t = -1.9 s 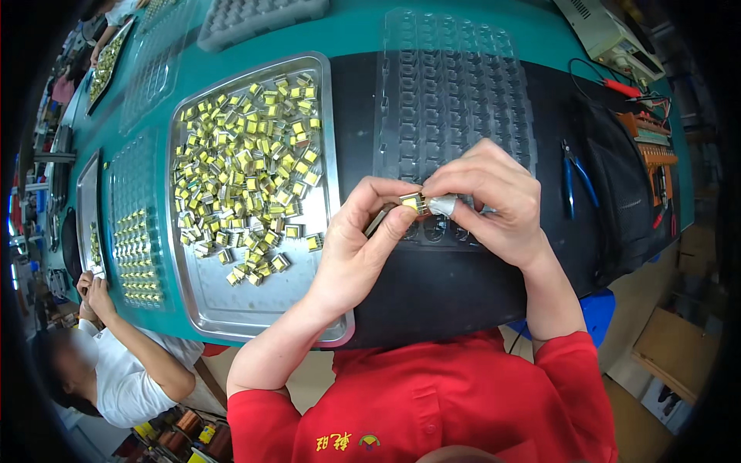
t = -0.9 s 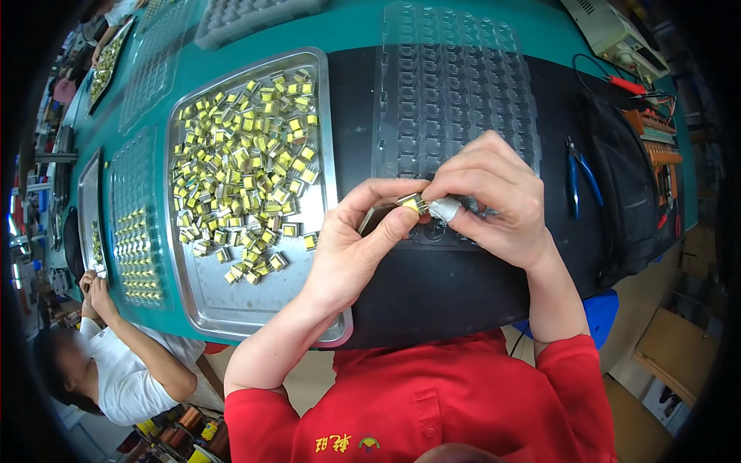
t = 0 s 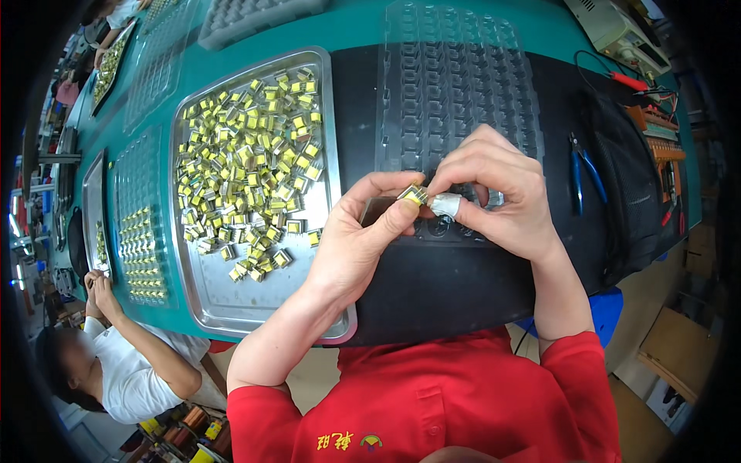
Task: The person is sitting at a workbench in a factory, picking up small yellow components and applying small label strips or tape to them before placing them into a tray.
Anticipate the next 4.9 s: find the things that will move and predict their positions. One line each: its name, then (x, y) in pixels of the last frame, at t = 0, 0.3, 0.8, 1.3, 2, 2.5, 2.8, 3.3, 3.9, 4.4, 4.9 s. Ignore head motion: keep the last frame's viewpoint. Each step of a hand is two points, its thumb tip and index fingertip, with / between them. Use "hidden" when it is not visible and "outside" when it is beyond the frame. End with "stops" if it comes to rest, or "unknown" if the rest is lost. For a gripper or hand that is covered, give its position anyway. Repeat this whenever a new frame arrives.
small yellow transformer: (413, 196) (415, 196) (412, 195) (416, 196) (417, 190) (413, 191) (426, 185) (408, 187) (424, 183) (379, 149) (392, 187)
small flat brown plate: (375, 211) (377, 208) (375, 208) (386, 216) (388, 211) (381, 210) (396, 206) (378, 204) (392, 195) (384, 198) (376, 202)
left hand: (411, 202)/(418, 181) (412, 202)/(418, 179) (412, 204)/(416, 181) (407, 196)/(417, 173) (409, 191)/(419, 168) (405, 196)/(413, 172) (418, 187)/(429, 165) (401, 189)/(403, 171) (421, 185)/(417, 167) (387, 140)/(358, 124) (393, 197)/(376, 158)
right hand: (449, 198)/(442, 188) (449, 200)/(444, 189) (448, 198)/(444, 188) (450, 200)/(439, 183) (448, 199)/(435, 179) (442, 198)/(431, 158) (452, 193)/(444, 157) (444, 197)/(424, 160) (455, 189)/(443, 154) (413, 156)/(407, 129) (415, 194)/(406, 167)

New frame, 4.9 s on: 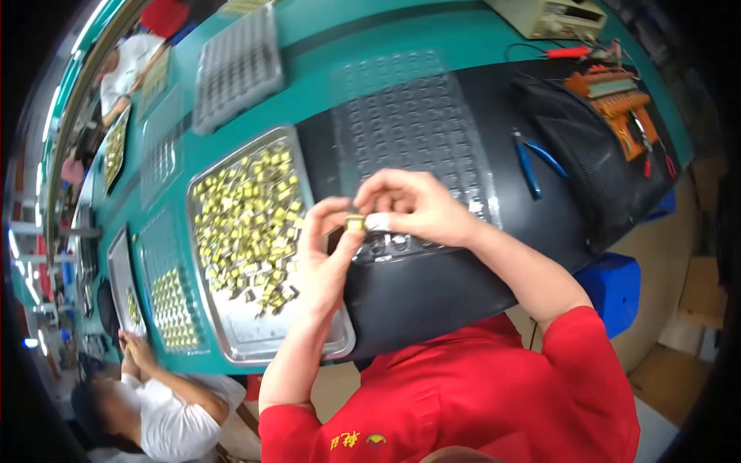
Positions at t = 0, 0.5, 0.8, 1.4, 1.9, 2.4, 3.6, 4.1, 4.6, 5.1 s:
small yellow transformer: (355, 222) (362, 223) (363, 218) (415, 244) (416, 245) (426, 234) (366, 221) (367, 223) (367, 225) (392, 242)
left hand: (358, 229)/(342, 203) (366, 231)/(357, 209) (368, 226)/(354, 203) (418, 259)/(401, 234) (421, 257)/(407, 236) (431, 245)/(424, 212) (350, 220)/(364, 205) (355, 225)/(361, 205) (368, 235)/(355, 212) (401, 254)/(390, 230)
right hand: (371, 224)/(362, 206) (378, 222)/(367, 206) (382, 217)/(374, 205) (436, 236)/(427, 227) (432, 240)/(430, 229) (459, 224)/(455, 216) (392, 215)/(383, 205) (398, 216)/(383, 209) (401, 220)/(384, 215) (415, 248)/(405, 242)

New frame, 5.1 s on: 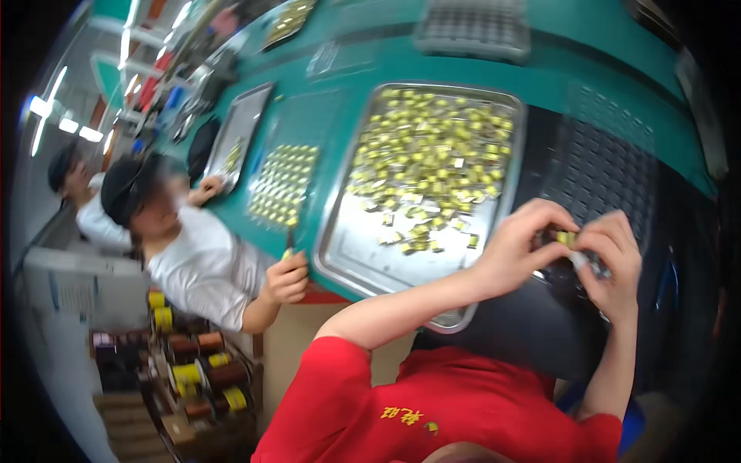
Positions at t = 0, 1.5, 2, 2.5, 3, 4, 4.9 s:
small yellow transformer: (566, 238) (568, 247) (564, 249) (558, 251) hidden hidden (540, 274)
small yellow transformer: hidden (354, 257) (354, 257) (354, 257) (354, 257) (546, 226) (562, 216)
left hand: (562, 253)/(569, 229) (573, 256)/(576, 237) (573, 260)/(577, 239) (567, 261)/(570, 241) (566, 278)/(571, 250) (564, 268)/(563, 254) (539, 272)/(541, 255)
right hand: (579, 256)/(582, 244) (606, 258)/(606, 251) (602, 256)/(602, 246) (601, 246)/(600, 238) (436, 294)/(424, 285) (538, 242)/(549, 213) (572, 229)/(580, 214)

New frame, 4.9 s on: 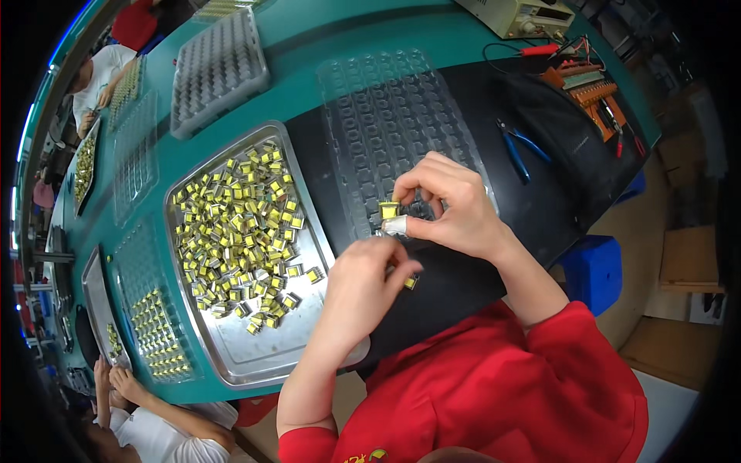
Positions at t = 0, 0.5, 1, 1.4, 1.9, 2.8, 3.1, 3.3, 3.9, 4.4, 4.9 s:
small yellow transformer: (389, 211) (384, 218) (385, 221) (384, 222) (390, 223) (442, 255) (459, 252) (438, 242) (371, 210) (321, 191) (333, 185)
small flat brown plate: hidden hidden (365, 255) (360, 247) (354, 237) hidden hidden hidden hidden hidden hidden
left hand: (408, 271)/(399, 257) (373, 220)/(377, 204) (372, 215)/(386, 212) (372, 215)/(385, 211) (385, 228)/(385, 210) (446, 274)/(431, 260) (465, 263)/(452, 252) (454, 233)/(449, 206) (378, 214)/(376, 197) (322, 187)/(325, 172) (331, 181)/(332, 171)
right hand: (408, 213)/(404, 196) (402, 222)/(401, 204) (402, 222)/(405, 210) (397, 226)/(403, 212) (405, 231)/(403, 212) (462, 255)/(463, 250) (510, 230)/(511, 228) (570, 176)/(563, 161) (513, 150)/(522, 137) (492, 138)/(505, 120) (491, 141)/(503, 120)

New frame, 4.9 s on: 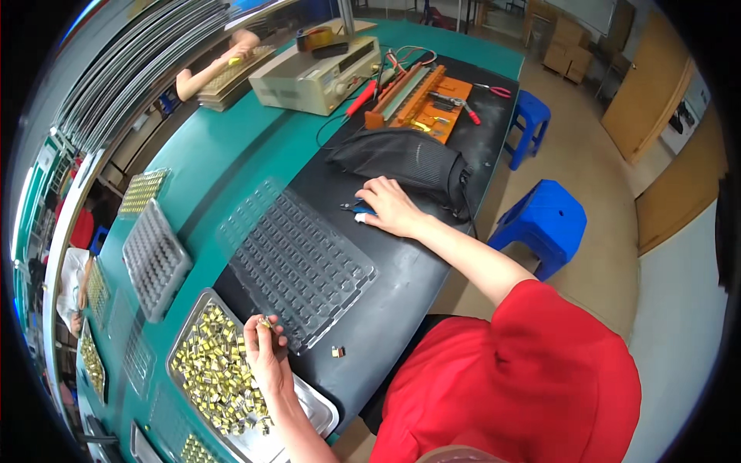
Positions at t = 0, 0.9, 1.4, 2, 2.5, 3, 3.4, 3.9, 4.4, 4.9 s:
small yellow transformer: (265, 324) (244, 326) (227, 336) (235, 334) (250, 329) (266, 335) (280, 340) (269, 324) (280, 332) (285, 332)
pink-handled needle-nose pliers: (493, 89) (493, 89) (491, 81) (488, 104) (503, 130) (508, 134) (516, 140) (268, 310) (264, 321) (257, 328)
left hand: (259, 324)/(258, 316) (242, 327)/(237, 319) (228, 342)/(222, 334) (231, 338)/(224, 327) (247, 330)/(245, 322) (266, 358)/(260, 347) (277, 344)/(275, 329) (264, 327)/(268, 311) (269, 334)/(278, 321) (271, 334)/(290, 320)
right hand: (363, 218)/(361, 196) (495, 118)/(501, 104) (481, 96)/(489, 93) (472, 120)/(480, 110) (484, 150)/(490, 137) (481, 141)/(483, 142) (519, 121)/(508, 117) (305, 285)/(299, 275) (332, 301)/(310, 299) (338, 299)/(313, 301)

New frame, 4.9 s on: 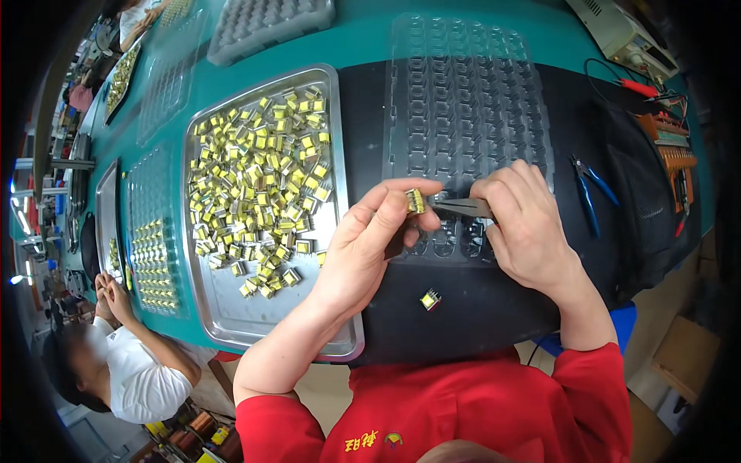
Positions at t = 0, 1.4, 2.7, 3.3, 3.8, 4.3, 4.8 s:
small yellow transformer: (415, 201) (417, 205) (458, 235) (471, 257) (445, 225) (422, 199) (425, 205)
small flat brown plate: (394, 243) (378, 222) hidden hidden hidden hidden hidden
pink-handled needle-nose pliers: (472, 208) (472, 208) (498, 247) (511, 255) (495, 232) (477, 209) (473, 216)
left hand: (398, 188)/(431, 188) (421, 223)/(415, 188) (462, 257)/(461, 219) (477, 275)/(467, 248) (499, 226)/(503, 205) (414, 203)/(428, 185) (420, 212)/(428, 192)
right hand: (501, 220)/(484, 196) (498, 219)/(484, 203) (513, 255)/(507, 240) (518, 255)/(517, 247) (571, 221)/(567, 191) (503, 222)/(493, 207) (502, 225)/(491, 209)

